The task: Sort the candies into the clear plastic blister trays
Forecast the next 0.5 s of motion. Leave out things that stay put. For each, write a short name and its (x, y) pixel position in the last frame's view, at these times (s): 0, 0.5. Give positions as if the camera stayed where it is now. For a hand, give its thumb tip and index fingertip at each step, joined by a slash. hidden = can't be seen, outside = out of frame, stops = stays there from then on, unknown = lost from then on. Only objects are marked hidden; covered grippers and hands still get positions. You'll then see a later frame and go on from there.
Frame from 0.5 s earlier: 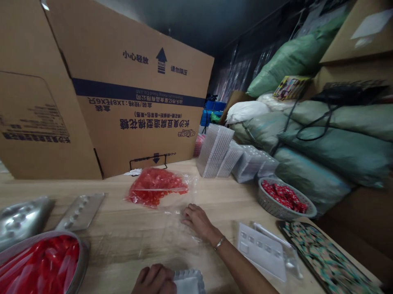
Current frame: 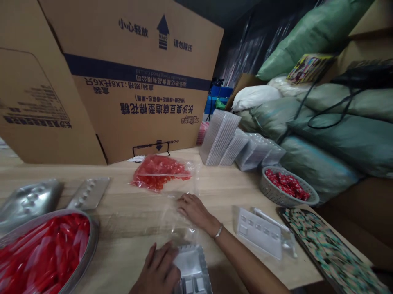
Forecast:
stack of clear blister trays: (189, 270) (175, 264)
left hand: (178, 283)/(174, 277) outside/(185, 285)
right hand: (178, 211)/(177, 209) outside

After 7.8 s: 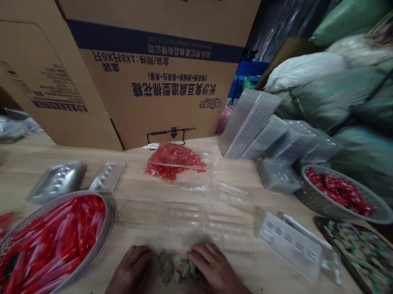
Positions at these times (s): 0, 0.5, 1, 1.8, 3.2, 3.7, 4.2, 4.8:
handful of green-edged candies: (176, 268) (164, 271) (176, 268) (197, 262) stops
green-edged candy: hidden hidden (159, 262) (144, 253) (149, 263) (145, 262) (145, 260) (152, 267)
left hand: (149, 263)/(156, 257) (158, 254)/(156, 265) (160, 260)/(163, 262) (146, 256)/(148, 251) (152, 261)/(155, 260) (150, 265)/(151, 262) (150, 260)/(149, 256) (152, 265)/(156, 258)
right hand: (183, 289)/(183, 258) (170, 257)/(169, 265) (168, 262)/(162, 262) (164, 267)/(160, 269) (158, 261)/(153, 265) (159, 271)/(152, 269) (158, 292)/(155, 292) (166, 268)/(156, 267)

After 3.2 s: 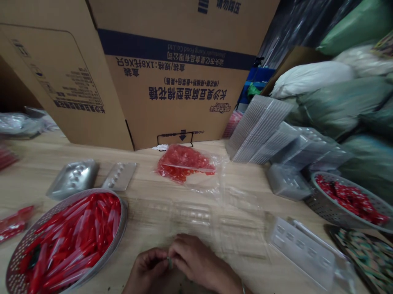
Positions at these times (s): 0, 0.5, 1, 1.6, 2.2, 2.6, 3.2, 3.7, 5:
green-edged candy: (169, 260) (165, 258) (165, 256) (172, 263) (167, 257) (168, 264) (176, 228) (179, 227) (182, 228)
left hand: (169, 259)/(170, 259) (168, 263)/(167, 260) (167, 258)/(165, 254) (171, 262)/(172, 256) (168, 260)/(165, 254) (169, 264)/(169, 259) (170, 243)/(174, 225) (167, 235)/(180, 223) (178, 222)/(179, 231)
right hand: (174, 259)/(170, 262) (175, 270)/(168, 267) (174, 290)/(170, 290) (181, 267)/(172, 265) (180, 269)/(174, 268) (175, 264)/(168, 267) (180, 234)/(174, 231) (186, 227)/(179, 227) (198, 249)/(195, 262)

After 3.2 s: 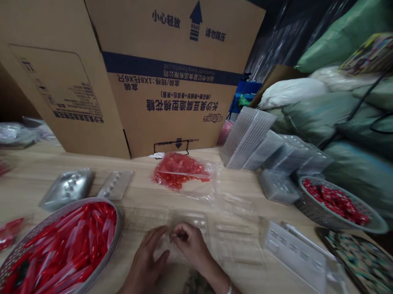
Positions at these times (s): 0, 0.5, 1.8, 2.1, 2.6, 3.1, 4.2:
left hand: (167, 253)/(171, 234) (164, 246)/(177, 232) (175, 231)/(176, 241) (162, 257)/(164, 261) (151, 288)/outside outside outside
right hand: (177, 244)/(171, 241) (183, 237)/(176, 236) (195, 260)/(193, 273) (198, 269)/(194, 277) outside outside outside

